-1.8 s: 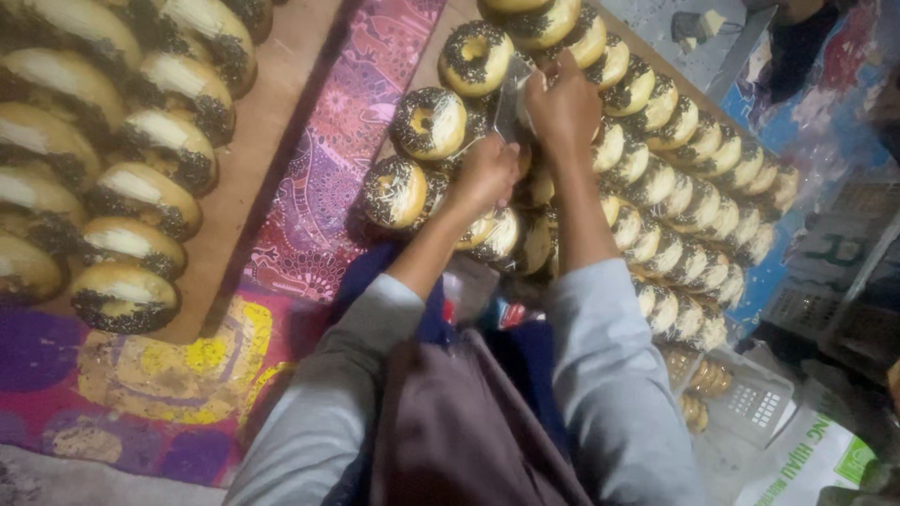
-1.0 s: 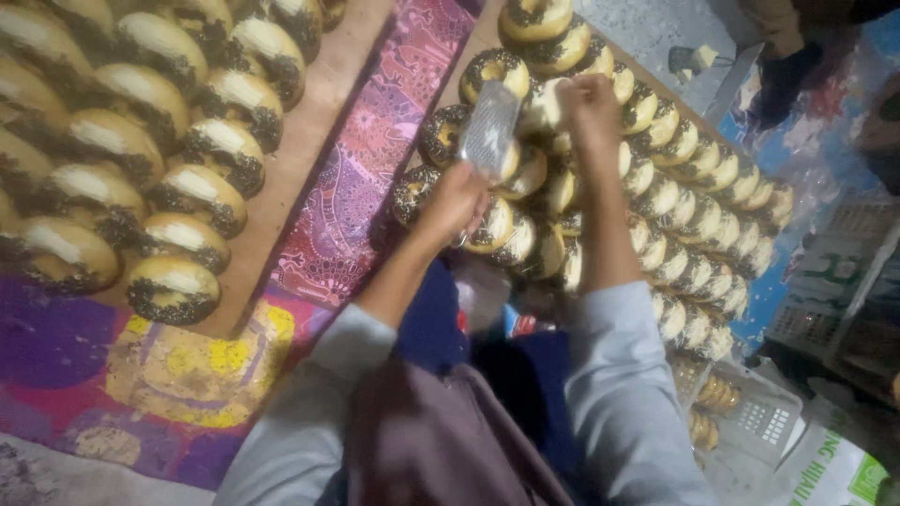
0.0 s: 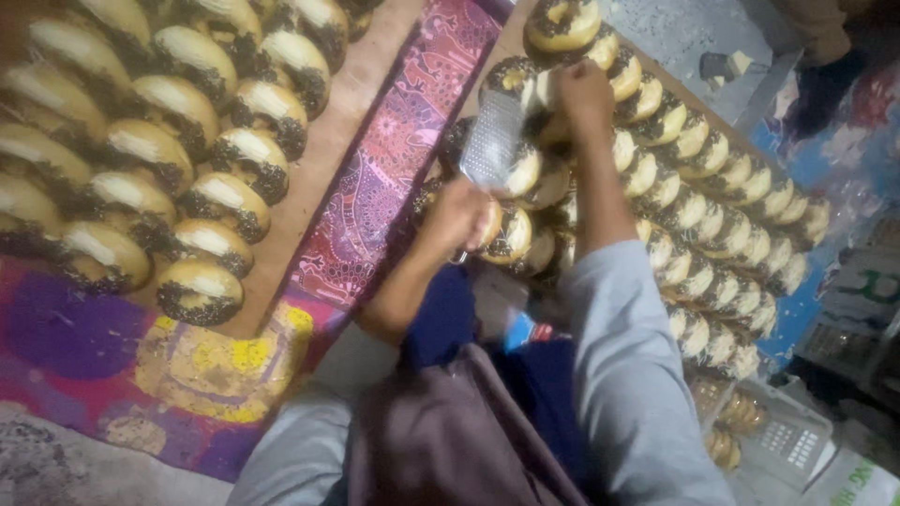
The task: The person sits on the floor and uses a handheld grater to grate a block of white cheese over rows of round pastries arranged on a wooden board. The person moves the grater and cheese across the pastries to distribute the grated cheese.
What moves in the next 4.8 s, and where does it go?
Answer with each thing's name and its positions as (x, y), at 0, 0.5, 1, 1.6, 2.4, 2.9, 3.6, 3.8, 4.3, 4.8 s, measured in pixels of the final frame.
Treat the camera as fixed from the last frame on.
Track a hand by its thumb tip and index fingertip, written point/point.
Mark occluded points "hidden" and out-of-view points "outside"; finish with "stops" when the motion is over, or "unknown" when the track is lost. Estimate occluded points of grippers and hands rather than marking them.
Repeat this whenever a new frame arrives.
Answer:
metal handheld grater: (492, 138) (501, 6) (466, 32) (481, 49) (553, 65) (546, 112) (564, 101) (556, 131) (575, 126) (572, 128)
block of white cheese: (546, 90) (656, 63) (596, 83) (567, 104) (594, 24) (607, 51) (610, 59) (585, 75) (615, 98) (626, 106)
left hand: (486, 190)/(493, 197) (496, 46)/(497, 61) (479, 76)/(476, 91) (485, 79)/(485, 99) (555, 113)/(555, 116) (533, 166)/(536, 168) (563, 141)/(559, 147) (552, 165)/(547, 172) (564, 160)/(566, 170) (563, 162)/(567, 164)
right hand: (563, 67)/(571, 73) (675, 42)/(666, 48) (612, 66)/(601, 73) (579, 76)/(566, 90) (595, 18)/(602, 26) (618, 30)/(613, 43) (605, 52)/(612, 57) (607, 54)/(611, 64) (626, 80)/(626, 91) (609, 75)/(616, 82)

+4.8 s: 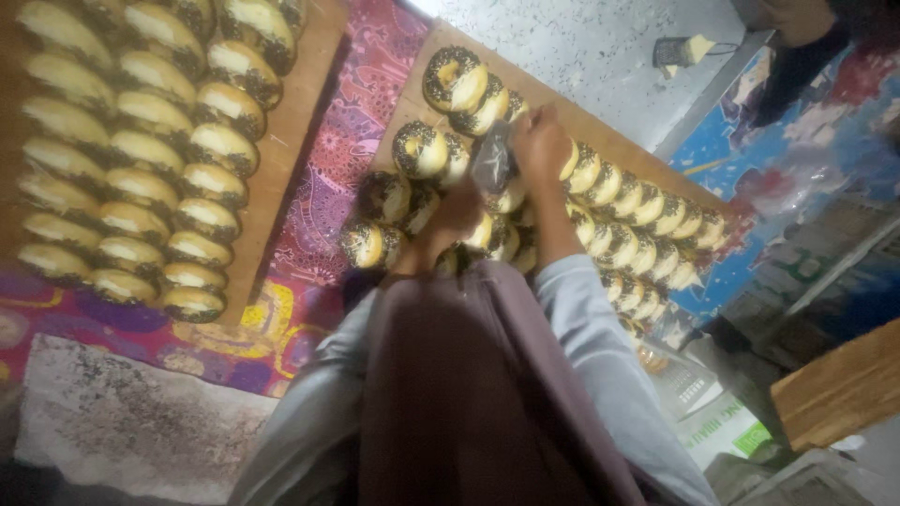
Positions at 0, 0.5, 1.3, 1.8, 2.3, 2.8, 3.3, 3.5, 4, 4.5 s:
metal handheld grater: (492, 159) (508, 170) (504, 196) (551, 169) (526, 192) (567, 183) (555, 191) (543, 214) (598, 200) (582, 236)
block of white cheese: (529, 165) (545, 168) (550, 139) (566, 154) (583, 170) (600, 186) (597, 174) (597, 170) (632, 215) (611, 185)
left hand: (477, 200)/(485, 196) (486, 214)/(496, 216) (482, 243)/(489, 237) (525, 213)/(538, 201) (515, 224)/(523, 217) (550, 223)/(555, 223) (545, 241)/(548, 224) (528, 261)/(523, 260) (581, 236)/(584, 240) (574, 264)/(571, 271)
right hand: (526, 115)/(536, 118) (560, 152)/(561, 161) (566, 127)/(575, 136) (586, 161)/(589, 168) (587, 135)/(589, 136) (617, 178)/(617, 185) (601, 157)/(604, 160) (611, 158)/(616, 166) (632, 210)/(635, 211) (629, 181)/(634, 182)

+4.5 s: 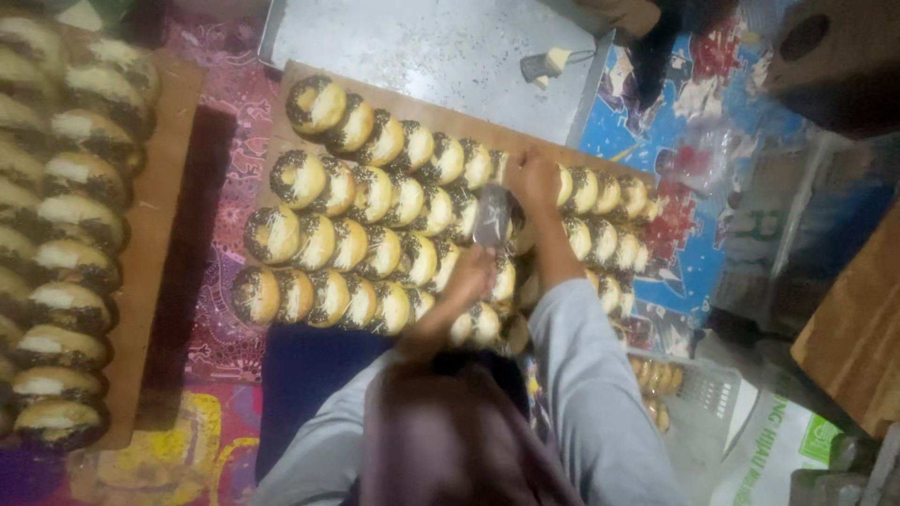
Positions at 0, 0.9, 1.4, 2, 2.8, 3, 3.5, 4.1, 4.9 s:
metal handheld grater: (491, 216) (515, 201) (518, 239) (543, 202) (569, 202) (566, 206) (563, 257) (584, 205) (591, 249)
block of white cheese: (503, 167) (537, 178) (564, 191) (564, 186) (580, 211) (571, 204) (577, 196) (591, 209) (631, 213)
left hand: (494, 247)/(498, 258) (520, 236)/(520, 246) (519, 276)/(520, 285) (545, 237)/(548, 244) (567, 237)/(569, 245) (565, 239)/(564, 251) (560, 290)/(555, 304) (584, 239)/(582, 248) (587, 284)/(586, 296)
right hand: (516, 155)/(524, 158) (537, 172)/(542, 176) (577, 178)/(578, 192) (569, 177)/(571, 179) (595, 198)/(596, 203) (588, 190)/(589, 199) (594, 182)/(592, 193) (608, 194)/(611, 205) (648, 195)/(647, 217)

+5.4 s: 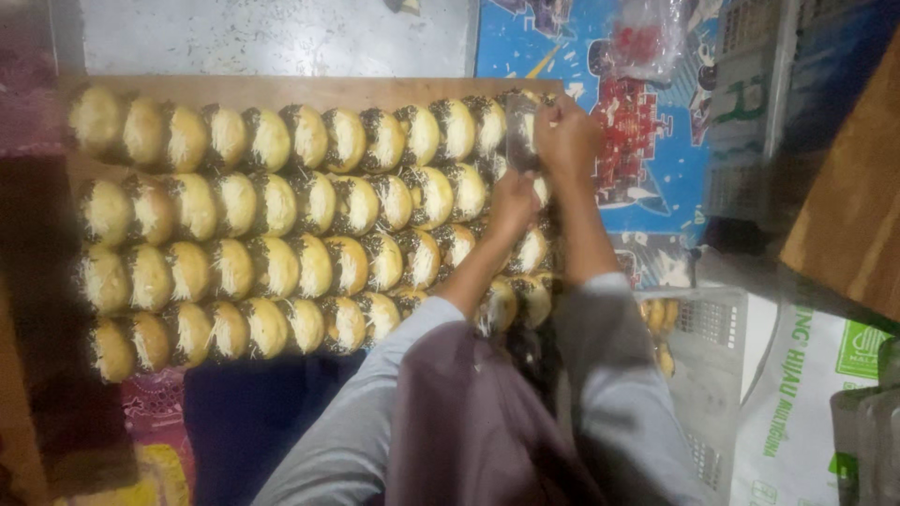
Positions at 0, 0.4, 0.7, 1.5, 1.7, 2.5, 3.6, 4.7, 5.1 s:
metal handheld grater: (520, 134) (521, 188) (533, 184) (546, 134) (547, 145) (510, 243) (432, 415) hidden hidden
block of white cheese: (534, 128) (530, 120) (580, 138) (556, 122) (554, 120) (610, 158) (467, 448) hidden hidden
left hand: (529, 177)/(533, 185) (524, 231)/(526, 243) (540, 226)/(545, 230) (556, 175)/(561, 182) (557, 182)/(558, 189) (497, 287)/(497, 309) (430, 464)/(441, 470) (339, 403)/(334, 392) (340, 400)/(333, 392)
right hand: (546, 106)/(553, 114) (549, 95)/(557, 103) (594, 111)/(596, 128) (570, 98)/(575, 108) (569, 95)/(575, 102) (595, 166)/(609, 149) (477, 453)/(466, 431) (494, 315)/(508, 314) (425, 329)/(436, 325)

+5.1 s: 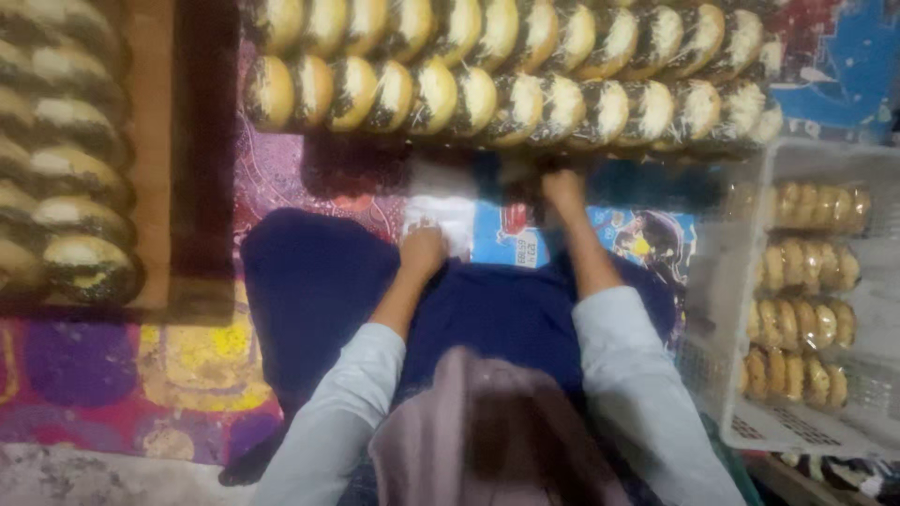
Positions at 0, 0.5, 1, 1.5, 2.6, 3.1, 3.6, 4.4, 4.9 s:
clear plastic bags with red print: (440, 221) (440, 221) (440, 221) (440, 221) (440, 221) (440, 221) (364, 155) (188, 279) (193, 316)
left hand: (442, 234)/(435, 229) (409, 202)/(406, 185) (450, 240)/(434, 203) (505, 194)/(501, 199) (429, 220)/(390, 198) (415, 210)/(373, 212) (372, 194)/(355, 185) (195, 310)/(185, 309) (219, 345)/(217, 349)
right hand: (538, 179)/(549, 182) (570, 154)/(572, 154) (454, 239)/(453, 206) (597, 199)/(599, 203) (586, 187)/(598, 183) (479, 200)/(511, 192) (376, 176)/(381, 167) (474, 159)/(500, 158) (334, 210)/(348, 163)

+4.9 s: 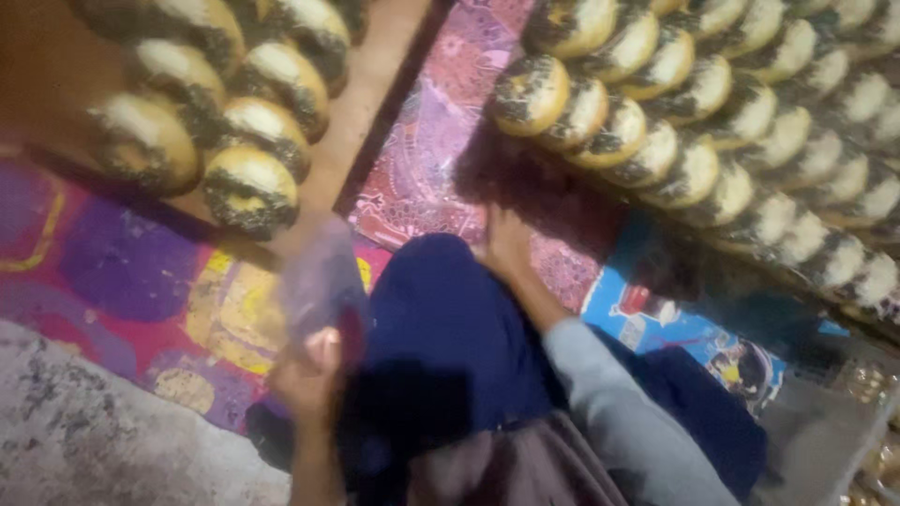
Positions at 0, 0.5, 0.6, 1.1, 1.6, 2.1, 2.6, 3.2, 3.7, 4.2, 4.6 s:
clear plastic bags with red print: (323, 292) (188, 381) (185, 372) (163, 430) outside (188, 397) (397, 302) (545, 248) (565, 269) (578, 282) (579, 266)
left hand: (334, 335)/(327, 337) (223, 398)/(221, 395) (217, 417)/(201, 395) (199, 469)/(192, 462) (194, 481)/(189, 475) (226, 425)/(221, 421) (371, 347)/(369, 346) (508, 236)/(508, 230) (534, 253)/(537, 244) (544, 249)/(550, 238) (601, 307)/(607, 273)
right hand: (466, 245)/(500, 211) (395, 155)/(419, 95) (409, 118)/(427, 75) (370, 192)/(367, 181) (174, 388)/(164, 359) (390, 178)/(399, 170) (515, 318)/(522, 290) (555, 255)/(587, 240) (573, 267)/(568, 248) (614, 278)/(615, 247) (591, 265)/(599, 232)

